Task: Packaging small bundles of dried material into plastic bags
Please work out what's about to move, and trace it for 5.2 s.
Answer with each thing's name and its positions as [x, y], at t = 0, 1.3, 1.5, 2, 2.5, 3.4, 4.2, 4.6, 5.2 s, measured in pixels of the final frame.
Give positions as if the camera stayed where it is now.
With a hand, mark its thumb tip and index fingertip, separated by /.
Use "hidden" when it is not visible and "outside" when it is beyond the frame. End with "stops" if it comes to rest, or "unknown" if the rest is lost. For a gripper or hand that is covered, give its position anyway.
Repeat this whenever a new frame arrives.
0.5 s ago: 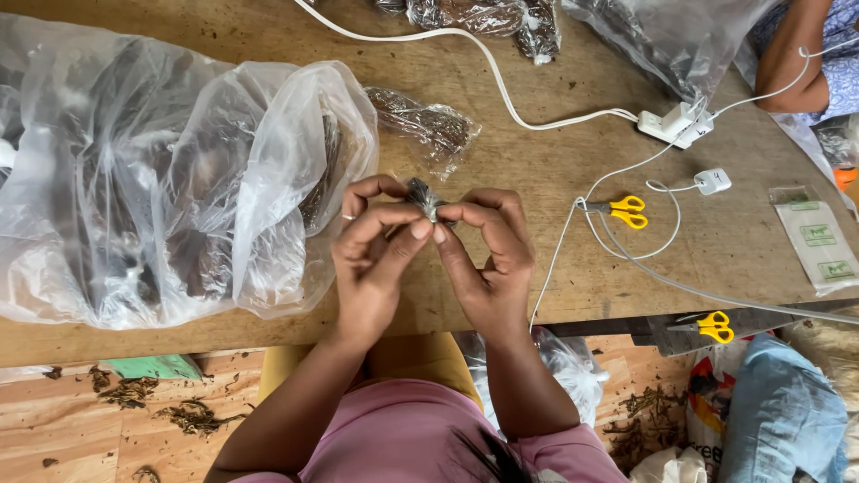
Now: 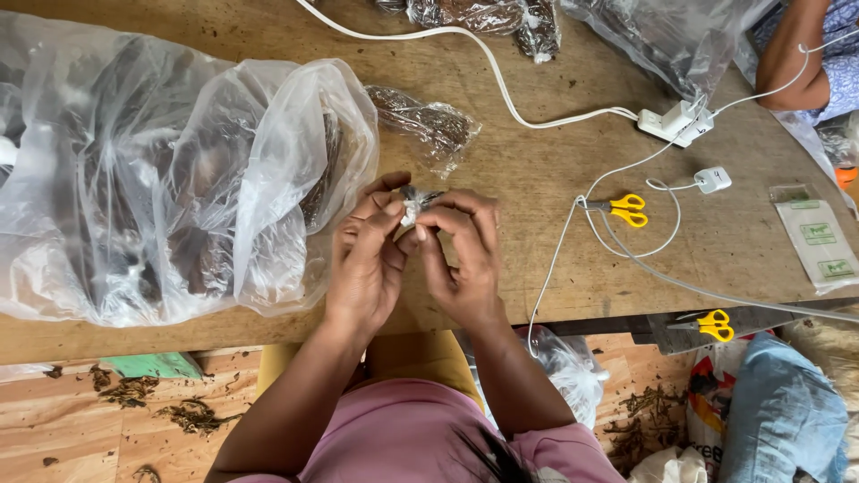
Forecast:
knotted plastic packet of dried brown material: [415, 208] [413, 196] [408, 203] [416, 213] [427, 279] [419, 297] [401, 292] [392, 293] [437, 237]
left hand: [401, 209]/[406, 219] [409, 221]/[404, 217] [407, 223]/[403, 220] [429, 229]/[432, 211] [437, 236]/[439, 218] [453, 237]/[456, 231] [413, 223]/[429, 218] [349, 193]/[369, 189] [278, 220]/[223, 188]
right hand: [423, 227]/[419, 218] [439, 230]/[433, 230] [424, 239]/[447, 202] [451, 225]/[449, 222] [471, 210]/[471, 203] [476, 200]/[461, 213] [442, 303]/[402, 225] [412, 291]/[397, 271] [435, 255]/[439, 219]

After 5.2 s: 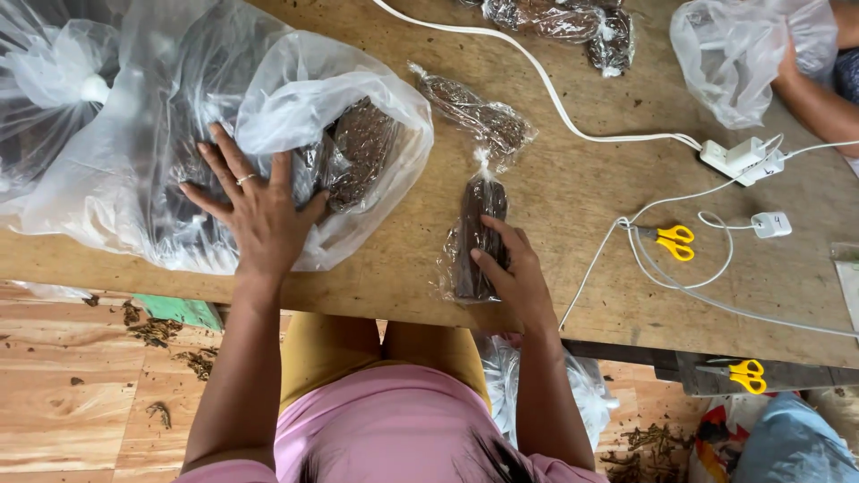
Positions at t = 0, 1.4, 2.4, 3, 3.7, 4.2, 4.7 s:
plastic-wrapped bundle of dried brown material: [476, 114] [476, 114] [465, 66] [395, 194] [405, 189] [419, 162] [459, 211]
large open translucent plastic bag of bundles: [255, 148] [242, 128] [221, 90] [252, 132] stops
left hand: [328, 192]/[282, 153] [340, 201]/[302, 165] [258, 142]/[269, 138] [332, 145]/[346, 155] [370, 149]/[356, 137] [388, 192]/[385, 183] [423, 225]/[398, 222]
right hand: [474, 252]/[484, 216] [295, 158]/[295, 115] [476, 31]/[468, 47] [425, 215]/[420, 189] [491, 230]/[486, 175] [500, 195]/[505, 193] [530, 208]/[530, 192]

